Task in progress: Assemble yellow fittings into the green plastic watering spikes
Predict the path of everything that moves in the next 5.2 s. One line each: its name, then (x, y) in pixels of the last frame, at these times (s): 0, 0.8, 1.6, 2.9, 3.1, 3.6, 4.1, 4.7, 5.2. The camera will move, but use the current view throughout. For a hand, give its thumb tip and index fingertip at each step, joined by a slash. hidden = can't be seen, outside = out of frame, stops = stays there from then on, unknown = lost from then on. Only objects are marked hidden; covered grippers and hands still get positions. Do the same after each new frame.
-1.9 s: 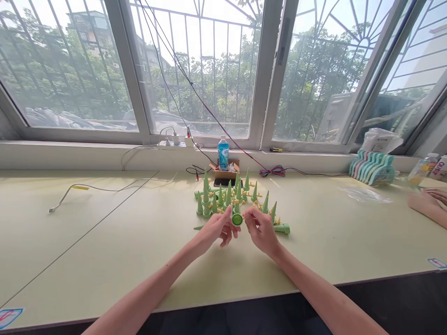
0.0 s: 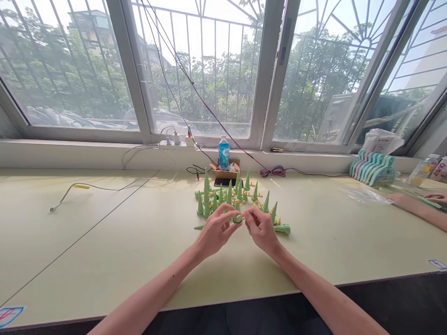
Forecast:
green plastic watering spike: (237, 217) (239, 223) (239, 217) (240, 215) (240, 215) (242, 214) (239, 217) (239, 220) (241, 226)
left hand: (240, 223)/(243, 218) (239, 220)/(236, 233) (242, 224)/(239, 214) (241, 220)/(244, 219) (242, 224)/(243, 217) (239, 216)/(239, 215) (237, 212)/(237, 240) (239, 215)/(239, 235) (243, 225)/(239, 218)

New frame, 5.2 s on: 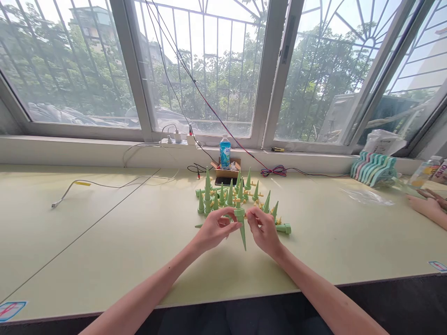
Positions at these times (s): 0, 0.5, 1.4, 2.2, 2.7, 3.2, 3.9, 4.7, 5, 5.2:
green plastic watering spike: (242, 225) (240, 217) (240, 220) (239, 214) (239, 216) stops
left hand: (243, 224)/(240, 217) (244, 223)/(239, 214) (239, 214)/(240, 228) (244, 224)/(241, 219) (236, 209)/(235, 238) (241, 219)/(237, 231) (246, 223)/(238, 217) (237, 211)/(242, 234) (240, 217)/(240, 231) (242, 219)/(239, 232)

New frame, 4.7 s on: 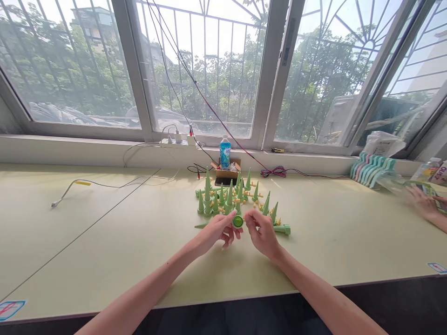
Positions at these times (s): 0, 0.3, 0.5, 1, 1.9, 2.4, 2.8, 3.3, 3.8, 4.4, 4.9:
green plastic watering spike: (238, 221) (240, 221) (240, 220) (240, 216) (237, 213) (234, 214) (235, 217) (238, 236) stops
yellow valve fitting: (245, 220) (245, 220) (245, 221) (244, 221) (242, 217) (241, 218) (241, 219) (244, 244) (242, 239) stops
left hand: (237, 211)/(242, 235) (240, 218)/(240, 232) (241, 219)/(239, 233) (242, 224)/(241, 230) (241, 217)/(240, 220) (239, 219)/(242, 217) (238, 221)/(232, 226) (239, 233)/(239, 229) (240, 222)/(237, 228) (228, 221)/(228, 222) (227, 225)/(228, 228)
right hand: (247, 216)/(247, 226) (247, 216)/(248, 226) (247, 216)/(248, 226) (246, 216)/(248, 225) (241, 218)/(243, 218) (239, 222)/(237, 223) (240, 219)/(239, 222) (252, 207)/(249, 219) (242, 213)/(247, 227) (234, 223)/(239, 223) (234, 226)/(237, 224)

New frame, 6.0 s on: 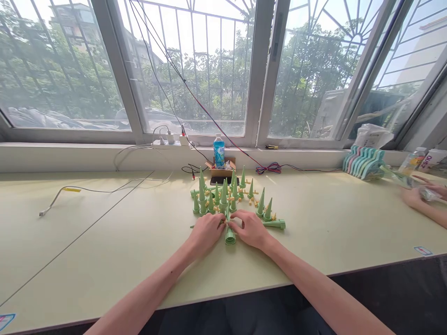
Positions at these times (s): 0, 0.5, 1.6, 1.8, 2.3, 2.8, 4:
green plastic watering spike: (230, 234) (230, 234) (229, 233) (230, 233) (234, 230) (226, 214) (224, 213)
yellow valve fitting: (237, 236) (237, 236) hidden hidden (240, 234) (234, 215) (232, 214)
left hand: (223, 221)/(224, 227) (231, 217)/(232, 218) (239, 231)/(234, 230) (240, 231)/(235, 232) (242, 237)/(242, 230) (232, 222)/(234, 208) (231, 219)/(233, 209)
right hand: (230, 222)/(230, 221) (233, 213)/(231, 218) (241, 206)/(239, 209) (242, 206)/(240, 209) (245, 205)/(243, 208) (246, 205)/(245, 207) (239, 213)/(237, 213)

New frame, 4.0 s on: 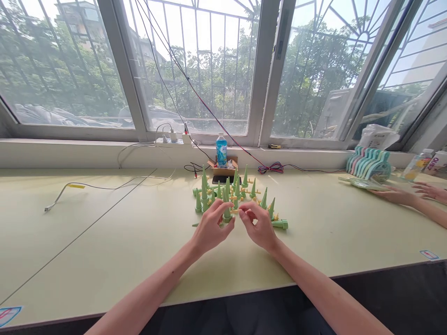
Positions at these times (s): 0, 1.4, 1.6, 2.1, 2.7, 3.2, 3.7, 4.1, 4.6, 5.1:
right hand: (241, 212)/(239, 212) (239, 212)/(237, 216) (239, 212)/(238, 217) (240, 212)/(236, 215) (239, 211)/(242, 222) (237, 213)/(237, 216) (238, 214)/(238, 218) (239, 211)/(246, 226) (237, 214)/(238, 219) (237, 214)/(237, 217)

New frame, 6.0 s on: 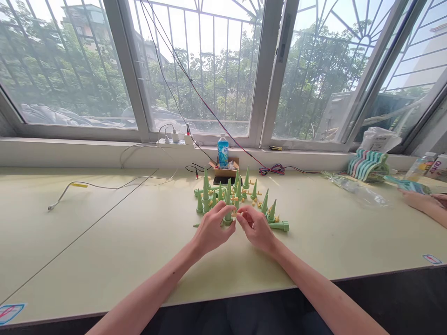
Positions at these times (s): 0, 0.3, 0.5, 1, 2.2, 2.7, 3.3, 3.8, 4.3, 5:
right hand: (238, 215)/(237, 216) (239, 214)/(242, 225) (240, 213)/(239, 220) (238, 215)/(240, 223) (238, 215)/(237, 218) (238, 215)/(242, 225) (238, 217)/(238, 220) (238, 216)/(241, 226) (239, 215)/(247, 226) (237, 219)/(240, 227)

